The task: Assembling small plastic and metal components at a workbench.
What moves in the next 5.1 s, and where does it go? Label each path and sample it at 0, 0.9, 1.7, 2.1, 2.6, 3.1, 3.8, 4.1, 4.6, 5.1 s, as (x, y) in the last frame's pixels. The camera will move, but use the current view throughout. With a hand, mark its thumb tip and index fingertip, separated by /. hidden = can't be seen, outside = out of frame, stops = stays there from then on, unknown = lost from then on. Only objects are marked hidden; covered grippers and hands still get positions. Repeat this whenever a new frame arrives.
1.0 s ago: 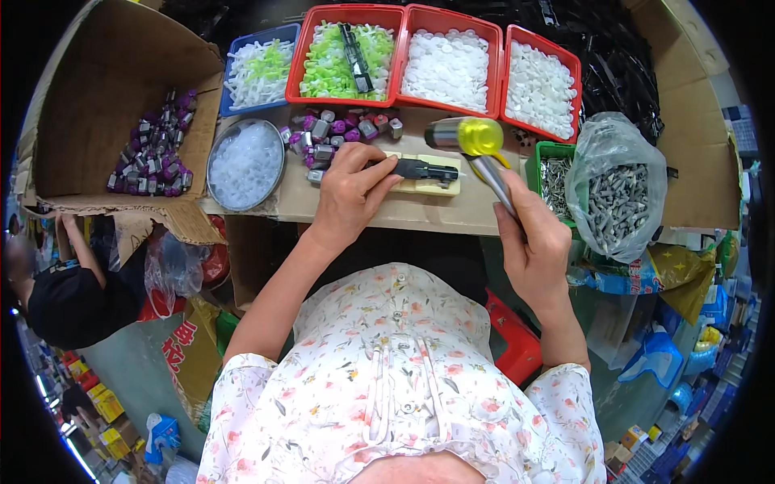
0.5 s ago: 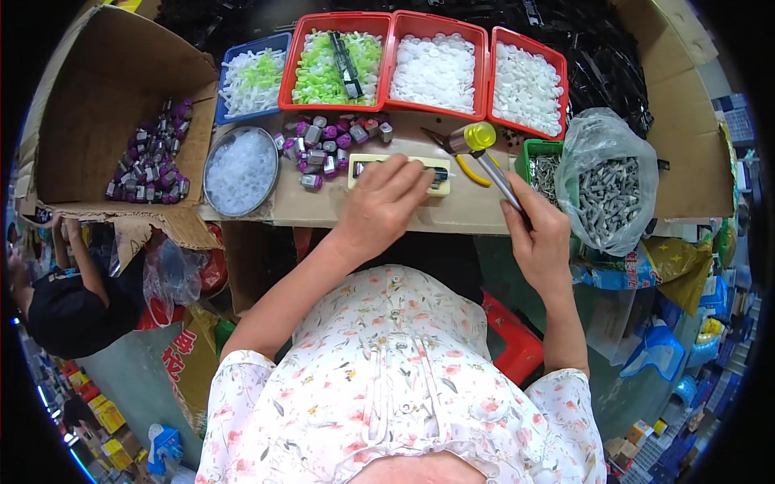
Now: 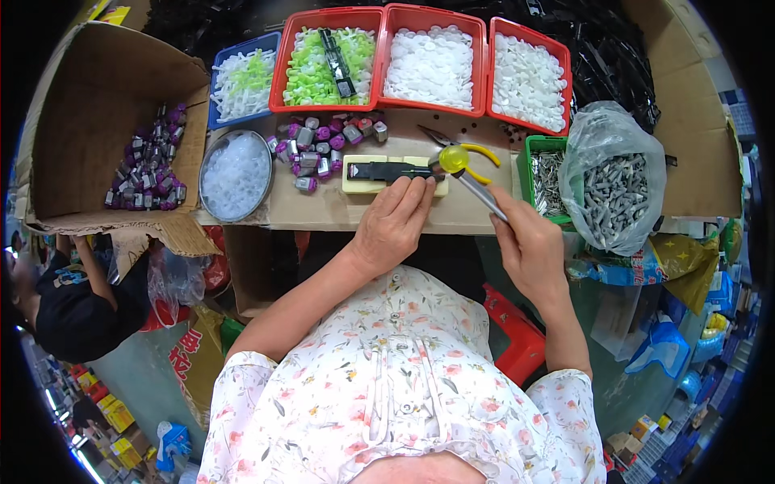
yellow-faced mallet with black grip: (487, 200) (491, 187) (532, 165) (495, 201) (487, 70) (467, 93) stops
long black plastic housing: (392, 172) (392, 172) (398, 172) (399, 173) (404, 159) (374, 148) (376, 182) (384, 188) (371, 197) (383, 203)
yellow-handled pliers: (461, 151) (461, 151) (461, 151) (461, 151) (461, 151) (456, 145) (458, 182) (439, 189) (451, 191) (467, 197)
small white plastic insert: hidden hidden hidden hidden hidden (379, 85) (399, 169) (412, 177) (417, 170) (439, 177)
left hand: (418, 210)/(429, 183) (415, 214)/(431, 190) (419, 200)/(424, 172) (421, 197)/(425, 170) (416, 168)/(424, 149) (361, 111)/(390, 103) (380, 137)/(399, 137) (388, 142)/(401, 139) (401, 181)/(410, 168) (437, 224)/(424, 178)
right hand: (500, 218)/(494, 186) (489, 206)/(492, 165) (528, 187)/(533, 154) (510, 221)/(505, 194) (484, 69)/(485, 53) (477, 178)/(483, 162) (492, 211)/(480, 195) (477, 215)/(463, 191) (481, 208)/(478, 210) (492, 213)/(487, 211)

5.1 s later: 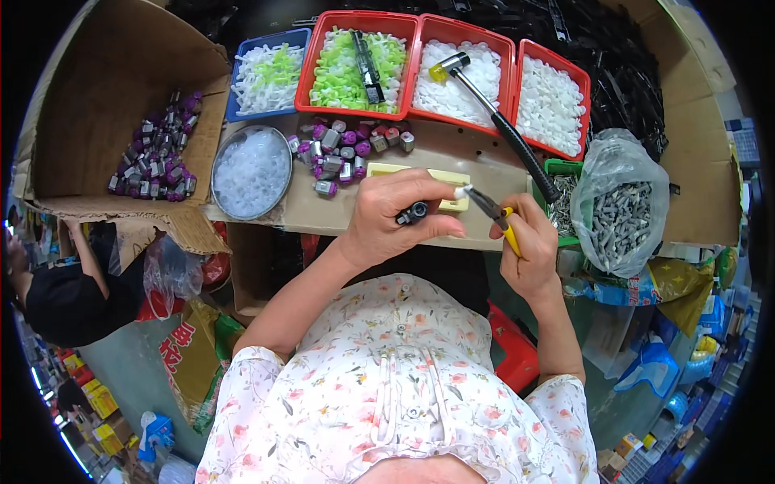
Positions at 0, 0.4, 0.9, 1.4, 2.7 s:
small white plastic insert: (461, 191) (445, 211) (453, 206) (460, 201) (440, 217)
left hand: (460, 238)/(451, 193) (453, 249)/(445, 209) (445, 256)/(446, 214) (441, 250)/(450, 223) (445, 251)/(430, 215)

